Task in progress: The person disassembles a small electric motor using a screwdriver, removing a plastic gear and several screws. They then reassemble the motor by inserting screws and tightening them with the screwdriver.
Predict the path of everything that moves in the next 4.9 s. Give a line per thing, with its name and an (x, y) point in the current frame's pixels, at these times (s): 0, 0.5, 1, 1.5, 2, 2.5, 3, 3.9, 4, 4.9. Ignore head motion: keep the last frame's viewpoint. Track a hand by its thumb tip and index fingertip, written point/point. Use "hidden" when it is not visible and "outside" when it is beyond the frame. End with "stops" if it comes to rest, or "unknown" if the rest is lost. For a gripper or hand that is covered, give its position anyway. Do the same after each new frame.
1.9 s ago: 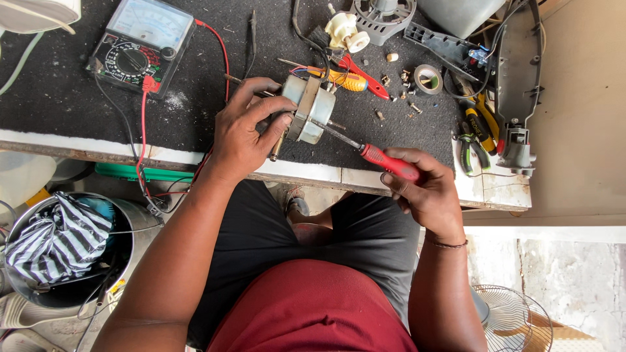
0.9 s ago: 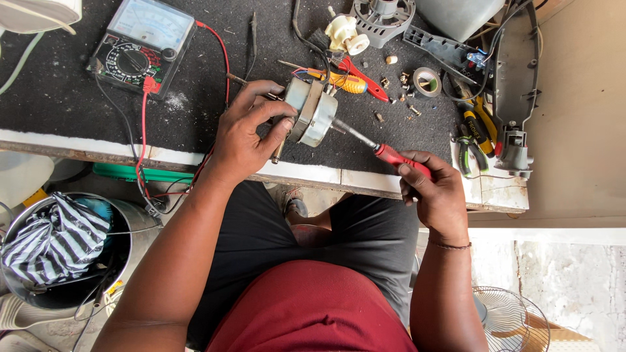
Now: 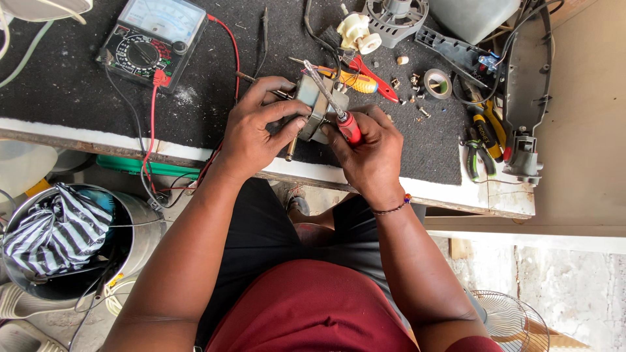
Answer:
red-handled screwdriver: (343, 116) (409, 127) (421, 150) (406, 156) (401, 170) (405, 174) (421, 158) (422, 170) (423, 171) (417, 185)
long metal screw: hidden (357, 128) (365, 152) (356, 160) (356, 165) stops
left hand: (301, 117)/(308, 111) (298, 114)/(303, 109) (332, 150)/(338, 140) (347, 163)/(352, 150) (345, 163)/(348, 153) (347, 167)/(349, 156) (351, 170)/(354, 157) (351, 171)/(350, 158) (352, 169)/(351, 155) (351, 171)/(352, 161)
right hand: (325, 126)/(334, 121) (372, 140)/(379, 132) (370, 160)/(378, 150) (363, 165)/(369, 158) (363, 170)/(369, 164) (364, 173)/(371, 169) (372, 170)/(373, 170) (369, 170)/(375, 163) (369, 171)/(376, 164) (365, 175)/(373, 167)

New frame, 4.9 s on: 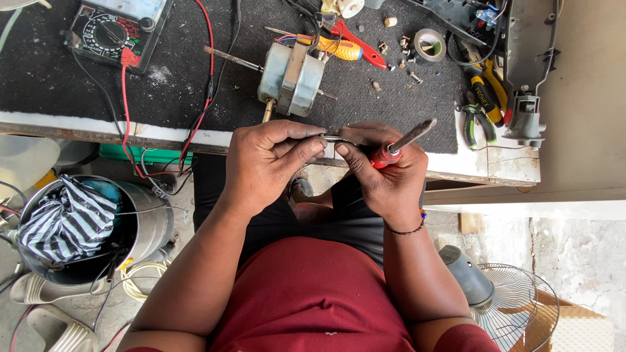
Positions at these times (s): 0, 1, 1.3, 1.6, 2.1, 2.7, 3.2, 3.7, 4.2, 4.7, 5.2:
small metal electric motor: (292, 79) (292, 79) (292, 79) (292, 79) (292, 79) (292, 79) (294, 78) (292, 76) (270, 66) (292, 85) (291, 81)
red-handled screwdriver: (392, 151) (396, 123) (402, 117) (404, 116) (409, 102) (451, 63) (442, 80) stops
long metal screw: (333, 138) (331, 145) (339, 143) (342, 141) (352, 122) (410, 72) stops
left hand: (323, 140)/(323, 130) (338, 153)/(327, 108) (345, 159)/(335, 99) (329, 146)/(347, 119) (310, 132)/(323, 85) (301, 129)/(263, 52) (307, 119)/(259, 54) (300, 118)/(276, 38) (289, 117)/(252, 22) (293, 122)/(284, 52) (299, 110)/(275, 36)
right hand: (338, 144)/(346, 135) (342, 144)/(343, 152) (349, 143)/(346, 152) (352, 140)/(350, 147) (360, 126)/(365, 125) (421, 81)/(421, 83) (413, 98)/(417, 97) (411, 99)/(416, 98) (412, 99)/(417, 100) (413, 98)/(419, 95) (417, 117)/(429, 94)

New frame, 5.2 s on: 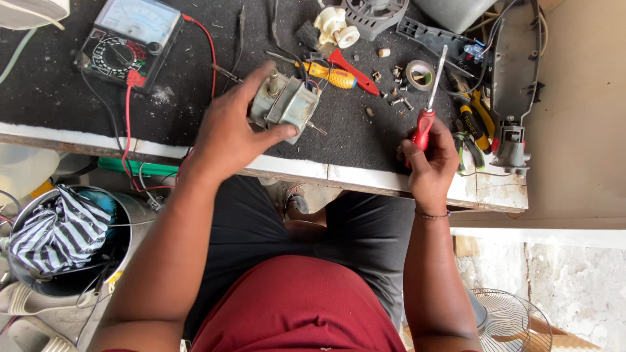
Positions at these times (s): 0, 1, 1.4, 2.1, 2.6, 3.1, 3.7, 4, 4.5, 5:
red-handled screwdriver: (428, 111) (333, 168) (335, 164) (337, 160) (337, 161) (338, 158) (340, 155) (341, 156) (347, 154) (350, 153)
left hand: (292, 132)/(272, 62) (312, 132)/(281, 72) (315, 134)/(281, 72) (306, 134)/(287, 69) (305, 134)/(287, 70) (304, 133)/(285, 71) (305, 132)/(279, 64) (310, 130)/(282, 66) (287, 133)/(266, 75) (277, 114)/(285, 105)
right hand: (407, 142)/(419, 121) (339, 192)/(342, 166) (344, 189)/(346, 162) (340, 178)/(337, 154) (343, 177)/(339, 152) (341, 167)/(330, 160) (352, 177)/(351, 151) (350, 176)/(342, 164) (360, 173)/(364, 155) (377, 167)/(380, 152)

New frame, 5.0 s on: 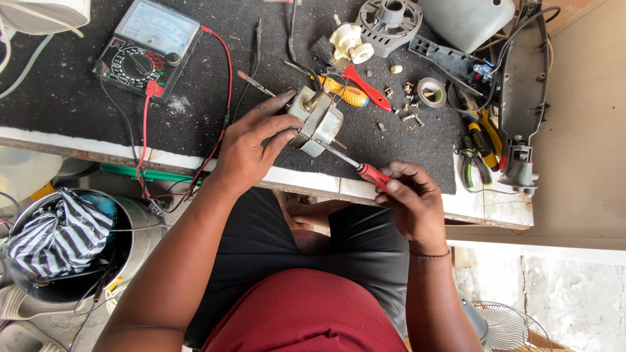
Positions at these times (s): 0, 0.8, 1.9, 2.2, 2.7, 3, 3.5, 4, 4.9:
red-handled screwdriver: (363, 169) (380, 155) (376, 155) (376, 155) (375, 158) (375, 158) (376, 159) (380, 152) (378, 157)
right hand: (389, 184)/(392, 169) (440, 149)/(404, 154) (404, 168)/(406, 152) (405, 166)/(406, 150) (404, 168)/(401, 157) (407, 167)/(399, 160) (419, 156)/(396, 163) (403, 168)/(404, 153) (411, 160)/(401, 161)

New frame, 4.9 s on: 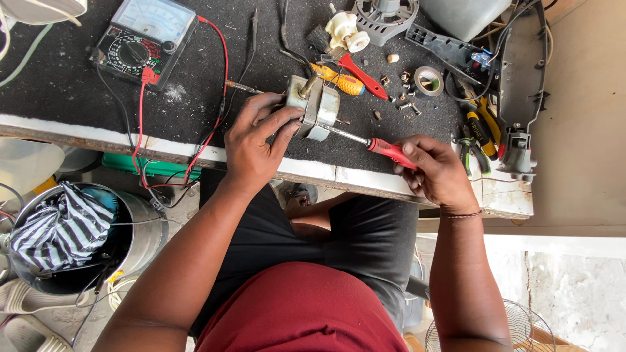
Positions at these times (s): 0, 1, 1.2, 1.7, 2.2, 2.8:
right hand: (406, 146)/(396, 148) (416, 147)/(409, 140) (417, 146)/(404, 148) (411, 140)/(391, 141) (409, 146)/(393, 146) (417, 148)/(397, 144)

